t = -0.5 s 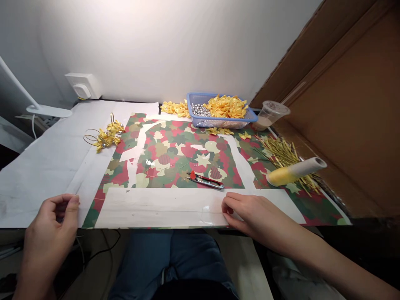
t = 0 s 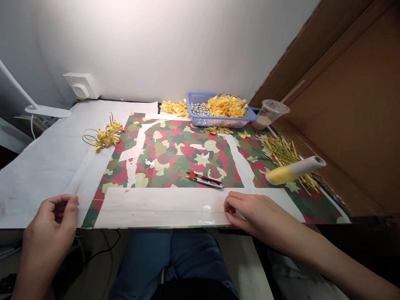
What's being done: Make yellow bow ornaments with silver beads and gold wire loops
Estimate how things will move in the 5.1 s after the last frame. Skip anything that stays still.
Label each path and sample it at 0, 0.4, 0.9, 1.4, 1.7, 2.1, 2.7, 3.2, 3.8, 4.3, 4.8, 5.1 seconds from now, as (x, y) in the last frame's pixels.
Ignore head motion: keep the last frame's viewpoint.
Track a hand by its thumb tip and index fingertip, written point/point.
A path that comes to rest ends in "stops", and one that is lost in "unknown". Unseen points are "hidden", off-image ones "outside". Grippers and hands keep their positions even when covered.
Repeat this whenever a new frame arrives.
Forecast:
thin yellow thread: (152, 208) (153, 208) (180, 220) (177, 217) (141, 210) (149, 206) (154, 206) (209, 208) (178, 211) (190, 212) (180, 214) (178, 214)
left hand: (77, 202)/(70, 203) (74, 203)/(69, 204) (166, 211)/(168, 205) (146, 210)/(146, 209) (199, 214)/(202, 213) (219, 206)/(219, 210) (221, 207)/(227, 205) (198, 207)/(194, 209) (145, 208)/(142, 210) (165, 221)/(175, 212) (153, 215)/(154, 207) (133, 211)/(138, 210)
right hand: (229, 210)/(231, 219) (232, 209)/(234, 217) (232, 211)/(235, 219) (233, 211)/(235, 220) (233, 210)/(235, 219) (236, 209)/(238, 216) (243, 206)/(243, 213) (244, 206)/(246, 213) (242, 206)/(243, 214) (242, 207)/(243, 216) stops

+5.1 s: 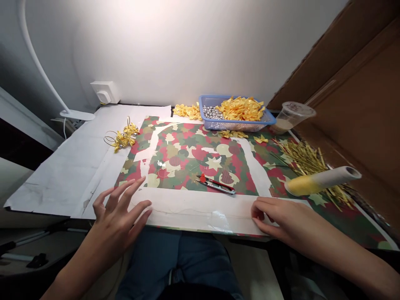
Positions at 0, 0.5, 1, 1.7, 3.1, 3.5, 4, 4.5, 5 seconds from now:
thin yellow thread: (188, 214) (196, 215) (206, 213) (177, 206) (162, 203) (161, 202) (128, 195) (57, 207) (121, 214)
left hand: (146, 207)/(150, 206) (172, 204)/(171, 211) (159, 191)/(159, 196) (105, 186)/(102, 186) unknown
right hand: (257, 214)/(259, 225) (257, 214)/(259, 225) (259, 212)/(259, 221) (256, 216)/(258, 225) (256, 214)/(259, 223) (255, 215)/(259, 224) (190, 197)/(186, 196) (41, 208)/(71, 208) (123, 210)/(133, 217)

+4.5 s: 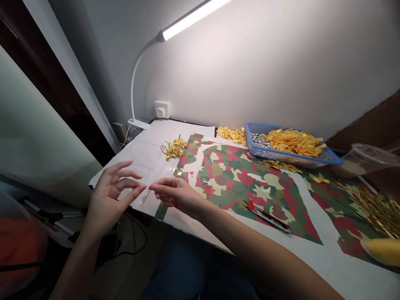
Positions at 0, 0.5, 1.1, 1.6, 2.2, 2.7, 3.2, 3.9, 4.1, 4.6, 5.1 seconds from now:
thin yellow thread: (148, 188) (201, 208) (273, 224) (279, 227) (282, 230) (275, 220) (287, 218) (285, 221) (286, 221) (289, 228) (289, 231)
left hand: (144, 186)/(131, 164) (191, 207)/(188, 183) (274, 225)/(282, 211) (265, 223)/(280, 227) (278, 223)/(278, 236) (269, 208)/(272, 222) (276, 204)/(279, 220) (277, 205)/(281, 222) (281, 206)/(283, 223) (262, 191)/(258, 195) (256, 191)/(257, 195)
right hand: (149, 186)/(152, 192) (206, 206)/(205, 215) (279, 222)/(276, 234) (282, 226)/(276, 239) (286, 240)/(276, 234) (277, 222)/(270, 225) (292, 222)/(291, 225) (287, 224)/(285, 227) (288, 223)/(283, 219) (297, 220)/(294, 226) (297, 216)/(293, 222)

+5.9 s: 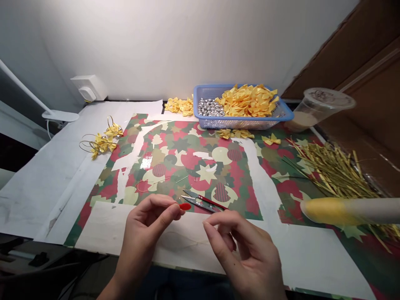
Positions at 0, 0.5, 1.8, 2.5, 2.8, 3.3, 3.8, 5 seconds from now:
thin yellow thread: (193, 243) (184, 243) (179, 239) (179, 241) (179, 241) (181, 241) (186, 241) (181, 244)
small red needle threader: (184, 207) (190, 216) (181, 215) (178, 214) (178, 215) (179, 215) (177, 233) (171, 217)
left hand: (177, 205)/(176, 210) (182, 217)/(177, 220) (174, 221)/(158, 233) (175, 218)/(167, 222) (175, 219)/(168, 223) (177, 218)/(174, 215) (179, 216)/(179, 221) (179, 210)/(163, 217)
right hand: (209, 224)/(205, 234) (196, 224)/(191, 231) (185, 220)/(181, 233) (187, 222)/(181, 232) (187, 221)/(183, 233) (190, 218)/(188, 232) (194, 216)/(190, 229) (188, 223)/(185, 238)

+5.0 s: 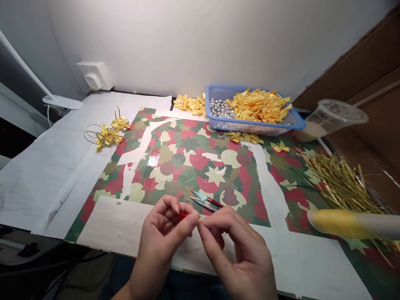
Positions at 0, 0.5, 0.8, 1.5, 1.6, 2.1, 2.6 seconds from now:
thin yellow thread: (196, 246) (191, 243) (185, 237) (191, 242) (191, 242) (197, 246) (198, 245)
small red needle threader: (183, 217) (175, 223) (166, 221) (168, 240) (169, 241) (181, 232) (181, 232)
left hand: (195, 211)/(176, 216) (184, 220)/(167, 233) (171, 221)/(160, 226) (182, 238)/(175, 238) (185, 242)/(182, 242) (182, 185)/(183, 185) (183, 179)/(181, 188)
right hand: (202, 224)/(201, 240) (198, 232)/(196, 246) (201, 229)/(200, 244) (199, 235)/(194, 242) (200, 237)/(194, 245) (207, 229)/(201, 240) (207, 226)/(203, 238)

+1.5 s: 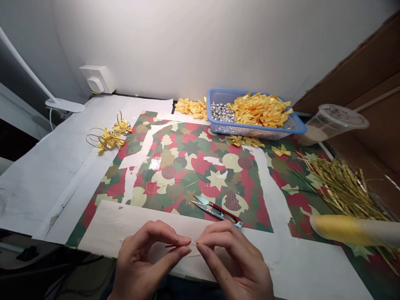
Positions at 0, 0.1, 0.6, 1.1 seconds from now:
small red needle threader: (171, 246) (172, 247) (184, 237) (184, 237)
left hand: (186, 244)/(179, 245) (188, 249)/(186, 249) (185, 189)/(186, 189) (185, 183)/(183, 192)
right hand: (202, 242)/(198, 249) (204, 243)/(198, 252) (210, 235)/(205, 246) (211, 232)/(206, 244)

